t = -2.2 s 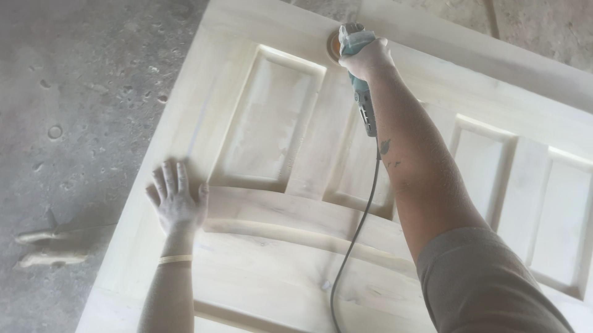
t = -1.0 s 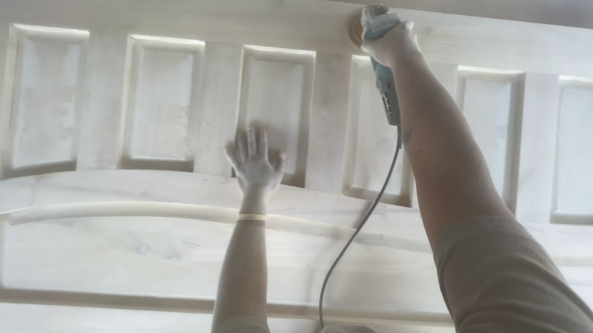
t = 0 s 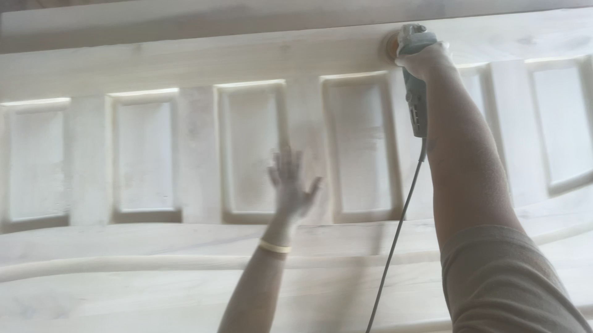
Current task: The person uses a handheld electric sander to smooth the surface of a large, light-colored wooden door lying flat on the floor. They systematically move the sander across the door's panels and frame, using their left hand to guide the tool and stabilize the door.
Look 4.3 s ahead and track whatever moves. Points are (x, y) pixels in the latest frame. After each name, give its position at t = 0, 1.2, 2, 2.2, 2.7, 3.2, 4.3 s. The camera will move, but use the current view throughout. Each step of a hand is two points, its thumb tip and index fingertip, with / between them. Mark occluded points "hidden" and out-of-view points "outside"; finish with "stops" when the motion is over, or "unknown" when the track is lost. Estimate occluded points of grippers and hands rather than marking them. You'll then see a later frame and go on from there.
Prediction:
teal corded electric sander: (414, 74) outside (417, 50) (369, 55) (355, 51) (444, 43) (548, 29)
left hand: (322, 177)/(299, 147) (408, 164)/(382, 135) (397, 161)/(374, 136) (397, 160)/(375, 136) (392, 164)/(374, 139) (392, 162)/(377, 133) (405, 146)/(384, 115)
right hand: (397, 58)/(440, 48) (577, 29)/outside (403, 44)/(423, 24) (359, 56)/(378, 34) (352, 66)/(371, 46) (435, 45)/(465, 33) (531, 12)/(553, 18)

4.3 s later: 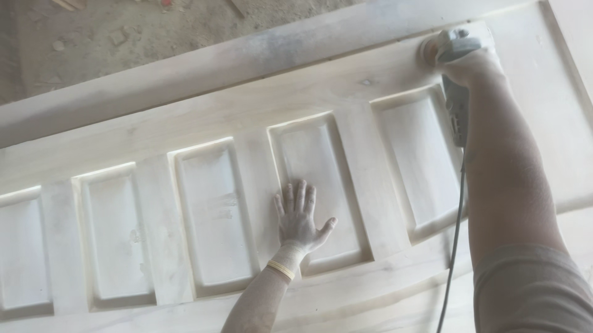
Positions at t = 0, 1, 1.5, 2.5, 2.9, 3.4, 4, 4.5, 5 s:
teal corded electric sander: (455, 80) (246, 156) (123, 159) (286, 125) (400, 130) (385, 125) (229, 125) (72, 153) outside
left hand: (334, 220)/(310, 186) (188, 270)/(162, 246) (193, 256)/(172, 232) (262, 259)/(218, 244) (255, 255)/(212, 236) (305, 229)/(271, 202) (19, 298)/outside outside outside
right hand: (432, 67)/(458, 66) (224, 152)/(235, 128) (113, 169)/(138, 133) (273, 129)/(288, 104) (388, 117)/(390, 100) (366, 113)/(400, 98) (201, 121)/(236, 93) (38, 162)/(69, 124) outside

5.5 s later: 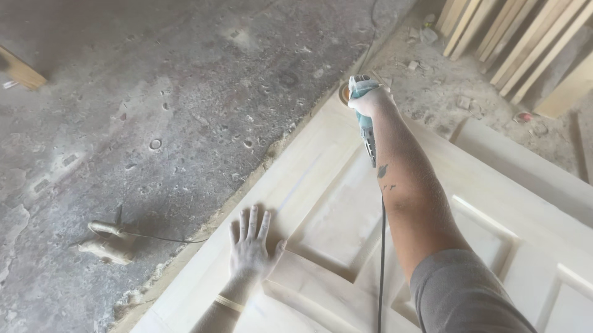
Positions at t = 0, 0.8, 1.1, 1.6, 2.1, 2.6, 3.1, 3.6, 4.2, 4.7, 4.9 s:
teal corded electric sander: (362, 113) (437, 197) (481, 226) (589, 311) outside (494, 241) (399, 184) (324, 199) (214, 263) (202, 291) (247, 262)
left hand: (284, 245)/(265, 213) (245, 243)/(230, 212) (227, 229)/(208, 209) (427, 324)/(406, 276) (447, 328)/(421, 283) (405, 314)/(404, 309) (301, 281)/(292, 248) (266, 251)/(258, 229) outside/(108, 326) outside (201, 307)/(184, 284)
right hand: (350, 111)/(377, 95) (426, 185)/(466, 185) (471, 214)/(507, 220) (589, 291)/outside outside (483, 222)/(516, 226) (388, 173)/(401, 163) (315, 195)/(336, 173) (202, 273)/(234, 231) (199, 311)/(224, 267) (242, 275)/(268, 240)

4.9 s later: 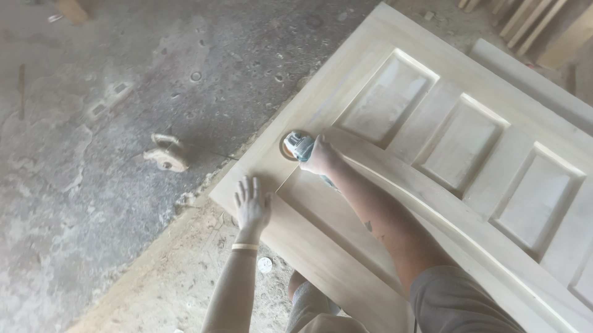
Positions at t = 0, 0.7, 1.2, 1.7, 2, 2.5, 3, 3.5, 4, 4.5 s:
teal corded electric sander: (305, 154) (358, 79) (347, 82) (318, 133) (359, 158) (465, 225) (541, 314) outside outside outside
left hand: (270, 190)/(253, 175) (304, 150)/(296, 130) (296, 146)/(291, 128) (272, 148)/(268, 136) (304, 157)/(289, 139) (410, 203)/(404, 180) (443, 230)/(437, 202) (448, 242)/(438, 215) (496, 289)/(498, 260) (510, 320)/(509, 289)
right hand: (303, 164)/(322, 135) (346, 80)/(368, 61) (337, 81)/(365, 66) (311, 143)/(336, 125) (351, 168)/(375, 158) (453, 230)/(481, 229) (533, 317)/(553, 325) outside outside outside

